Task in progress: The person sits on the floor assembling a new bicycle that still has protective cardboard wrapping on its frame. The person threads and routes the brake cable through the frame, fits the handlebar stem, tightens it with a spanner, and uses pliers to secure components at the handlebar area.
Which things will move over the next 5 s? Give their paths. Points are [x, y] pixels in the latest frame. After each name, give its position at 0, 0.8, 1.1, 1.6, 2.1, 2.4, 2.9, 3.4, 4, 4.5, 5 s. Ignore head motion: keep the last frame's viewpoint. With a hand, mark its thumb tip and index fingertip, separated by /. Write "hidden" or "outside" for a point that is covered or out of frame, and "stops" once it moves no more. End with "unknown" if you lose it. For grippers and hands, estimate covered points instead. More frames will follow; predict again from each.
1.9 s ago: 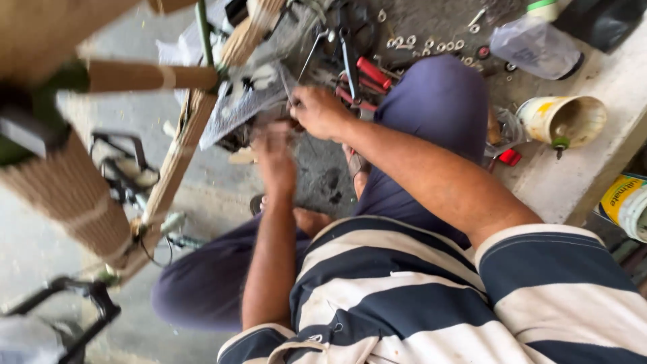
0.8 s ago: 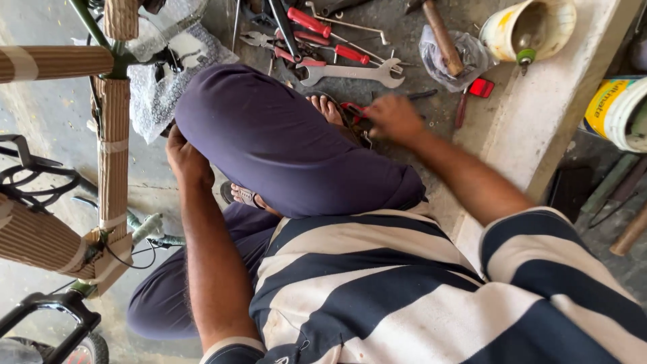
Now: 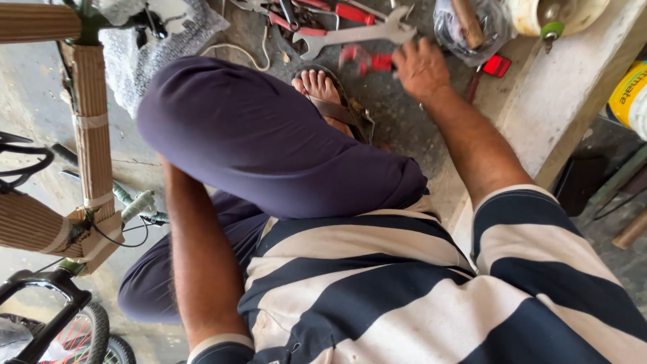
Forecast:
wooden-handled hammer: [466, 18] [466, 18] outside [418, 3] [414, 0] [414, 0] [414, 0] [414, 0] hidden hidden hidden
small clear plastic bag of dark parts: [473, 32] [473, 32] [473, 32] [473, 32] [443, 33] [417, 85] [229, 127] [221, 120] [261, 91] stops
curved metal brake cable guide tube: hidden hidden hidden hidden hidden [436, 40] [436, 40] hidden hidden [283, 50] [224, 133]
left hand: [176, 99]/[186, 92] [184, 81]/[189, 77] [209, 62]/[203, 61] [202, 51]/[209, 44] [210, 44]/[222, 39] [215, 91]/[209, 78] [277, 183]/[174, 84] [217, 106]/[180, 96] [235, 65]/[214, 55] [242, 135]/[198, 86] [209, 175]/[198, 166]
right hand: [394, 74]/[398, 58] [386, 69]/[390, 49] [428, 60]/[451, 29] [377, 90]/[383, 69] [442, 66]/[459, 17] [409, 113]/[433, 69] [274, 154]/[270, 63] [434, 19]/outside outside [292, 64]/[287, 46] [225, 143]/[215, 132]

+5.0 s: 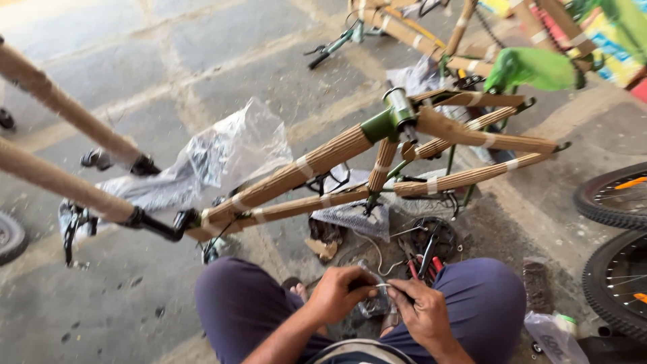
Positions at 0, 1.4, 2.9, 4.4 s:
curved metal brake cable guide tube: [382, 286] [376, 301] hidden [140, 361]
left hand: [375, 293]/[373, 283] [377, 291]/[381, 285] outside outside
right hand: [390, 291]/[390, 281] [380, 300]/[374, 303] unknown

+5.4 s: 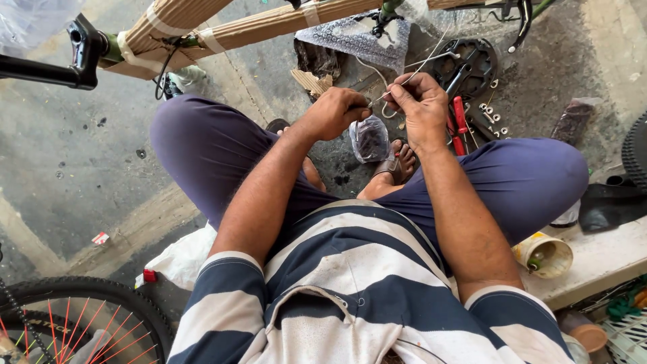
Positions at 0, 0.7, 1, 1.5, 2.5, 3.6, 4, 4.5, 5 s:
curved metal brake cable guide tube: [367, 106] [378, 101] [381, 96] [405, 77] [428, 66] [459, 23] hidden hidden hidden
thin steel brake cable: [417, 69] [435, 59] [437, 50] [440, 43] [449, 42] [463, 47] hidden hidden hidden
left hand: [369, 115]/[365, 111] [381, 109]/[375, 105] [383, 103]/[377, 101] [401, 88]/[399, 84] [427, 71]/[422, 71] outside [407, 66]/[415, 63] [364, 55]/[367, 49] [406, 69]/[404, 65]
right hand: [395, 87]/[399, 82] [399, 85]/[402, 84] [398, 85]/[400, 81] [418, 53]/[405, 67] [440, 46]/[433, 52] [457, 101]/[450, 109] [416, 128]/[421, 119] [461, 218]/[478, 217] [482, 218]/[493, 221]

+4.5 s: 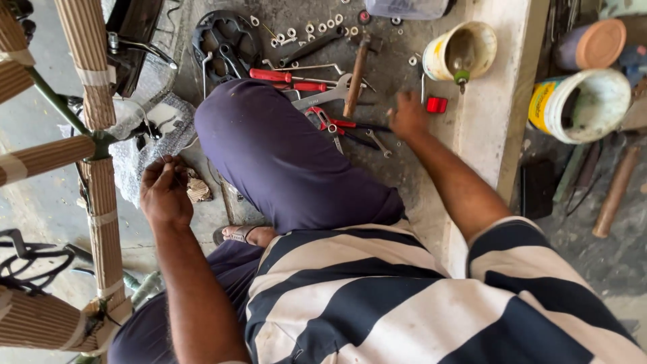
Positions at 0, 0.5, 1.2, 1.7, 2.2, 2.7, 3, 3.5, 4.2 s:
thin steel brake cable: hidden hidden [167, 75] [211, 94] [208, 94] [195, 93] [195, 83] [155, 77] hidden
left hand: [168, 165]/[164, 159] [187, 141]/[187, 137] [200, 83]/[200, 86] [201, 73]/[201, 73] [197, 73]/[198, 73] [198, 73]/[200, 79] [205, 83]/[196, 72] [201, 96]/[200, 81] [165, 57]/[163, 55]
right hand: [388, 109]/[397, 90] [408, 76]/[417, 66] [402, 35]/[401, 20] [260, 111]/[253, 97] [256, 109]/[250, 96] [220, 103]/[224, 91] [228, 106]/[230, 92] [211, 50]/[215, 58] [206, 38]/[204, 26]

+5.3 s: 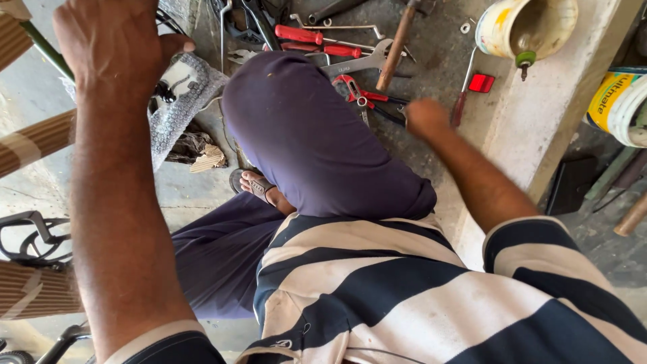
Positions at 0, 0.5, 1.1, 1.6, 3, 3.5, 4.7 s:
small steel spanner: [404, 112] [359, 79] outside outside [238, 27] [245, 7] [250, 7]
left hand: [184, 40]/[141, 2] [183, 13]/[169, 12] [205, 7]/[163, 7] [210, 9]/outside outside [183, 34]/[170, 7] [210, 54]/[211, 43]
right hand: [413, 119]/[412, 117] [406, 129]/[411, 120] outside [229, 10]/[240, 5] [222, 21]/[232, 31] outside outside/[220, 5]

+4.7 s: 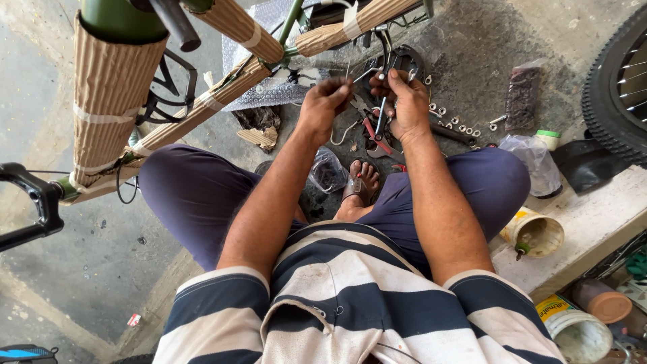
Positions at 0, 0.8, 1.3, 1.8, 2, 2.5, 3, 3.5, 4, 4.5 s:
thin steel brake cable: [349, 69] [345, 58] [368, 73] [386, 80] [361, 54] [356, 50] [362, 55] [399, 80] [406, 82] [406, 77]
small steel spanner: [401, 93] [401, 94] [399, 94] [393, 96] [391, 97] [387, 96] [386, 103] [381, 104] [376, 106] hidden
left hand: [345, 89]/[349, 84] [349, 61]/[351, 56] [359, 60]/[361, 54] [372, 66]/[373, 64] [382, 68]/[369, 68] [381, 71]/[352, 57] [388, 84]/[358, 61] [372, 89]/[359, 74] [391, 70]/[388, 61] [390, 69]/[388, 60]
right hand: [393, 71]/[386, 77] [391, 74]/[387, 76] [390, 75]/[387, 75] [385, 76]/[386, 75] [386, 72]/[386, 74] [382, 74]/[384, 72] [384, 74]/[381, 70] [380, 85]/[376, 95] [385, 84]/[387, 77] [392, 91]/[387, 90]

